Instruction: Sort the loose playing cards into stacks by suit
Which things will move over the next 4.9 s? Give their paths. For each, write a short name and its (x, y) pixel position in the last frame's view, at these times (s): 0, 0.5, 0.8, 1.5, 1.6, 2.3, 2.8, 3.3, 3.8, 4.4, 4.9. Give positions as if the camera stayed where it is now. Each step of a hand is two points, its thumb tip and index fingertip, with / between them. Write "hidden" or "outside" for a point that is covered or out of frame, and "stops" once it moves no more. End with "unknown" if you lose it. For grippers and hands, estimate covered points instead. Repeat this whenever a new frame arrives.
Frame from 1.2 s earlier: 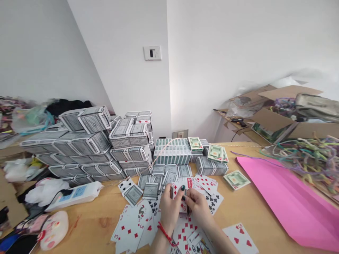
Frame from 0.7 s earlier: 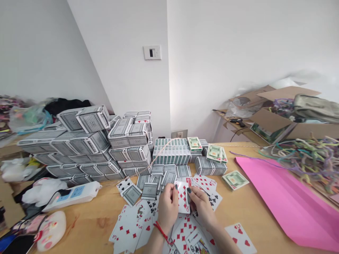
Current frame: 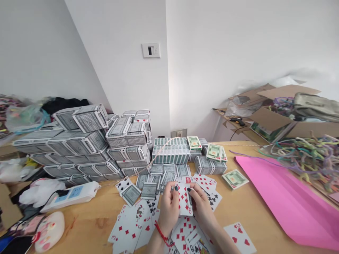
nine of diamonds playing card: (184, 200) (185, 203) (186, 206) (182, 203) (182, 202) (182, 186) (180, 186) (183, 196) (184, 196) (183, 202) (181, 197)
left hand: (177, 190)/(179, 188) (176, 192)/(179, 197) (178, 195)/(181, 201) (182, 192)/(180, 193) (181, 191)/(180, 195) (179, 189)/(176, 182) (175, 188)/(176, 193) (176, 190)/(179, 192) (176, 192)/(179, 185) (176, 194)/(182, 197) (181, 192)/(181, 192)
right hand: (189, 190)/(188, 189) (190, 191)/(189, 192) (188, 189)/(187, 194) (186, 192)/(185, 198) (186, 192)/(185, 198) (191, 186)/(190, 191) (187, 191)/(187, 193) (190, 190)/(189, 196) (190, 189)/(189, 188) unknown

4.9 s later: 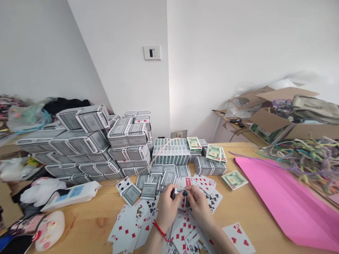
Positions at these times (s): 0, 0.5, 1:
left hand: (181, 193)/(180, 192) (177, 189)/(178, 199) (177, 191)/(181, 188)

